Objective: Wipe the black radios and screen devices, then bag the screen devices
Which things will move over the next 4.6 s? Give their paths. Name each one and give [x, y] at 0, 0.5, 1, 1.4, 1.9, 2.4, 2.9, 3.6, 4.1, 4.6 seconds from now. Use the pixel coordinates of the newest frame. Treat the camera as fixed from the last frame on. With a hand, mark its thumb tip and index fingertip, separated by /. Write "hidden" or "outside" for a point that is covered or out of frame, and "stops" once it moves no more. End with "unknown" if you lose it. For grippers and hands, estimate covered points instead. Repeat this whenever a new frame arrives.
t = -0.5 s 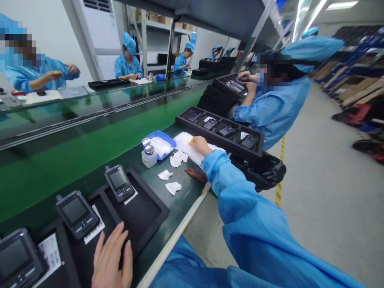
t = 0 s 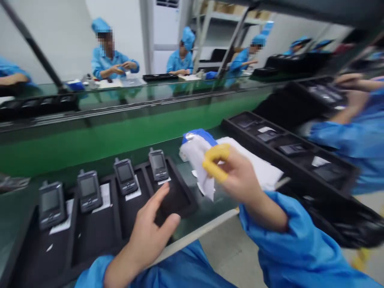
white translucent bag: [201, 166] [131, 217] [106, 239] [108, 232] [107, 232] [119, 225] [114, 231] [115, 240] [111, 235] [111, 240]
black screen device: [158, 165] [158, 165] [155, 165] [150, 150] [109, 151] [110, 158] [109, 170] [120, 162] [107, 165] [103, 179]
left hand: [170, 218]/[165, 194] [126, 219]/[132, 208] [95, 205]/[102, 207] [104, 198]/[99, 203] [114, 189]/[102, 194] [116, 193]/[111, 191] [108, 192]/[109, 191] [116, 205]/[111, 210] [115, 210]/[111, 205] [99, 207]/[104, 195]
right hand: [200, 161]/[201, 163] [141, 153]/[139, 150] [144, 152]/[145, 157] [143, 128]/[144, 130] [113, 102]/[114, 113] [111, 120]/[114, 127] [100, 135]/[107, 142] [115, 126]/[119, 133] [110, 127]/[110, 134] [99, 148]/[106, 151]

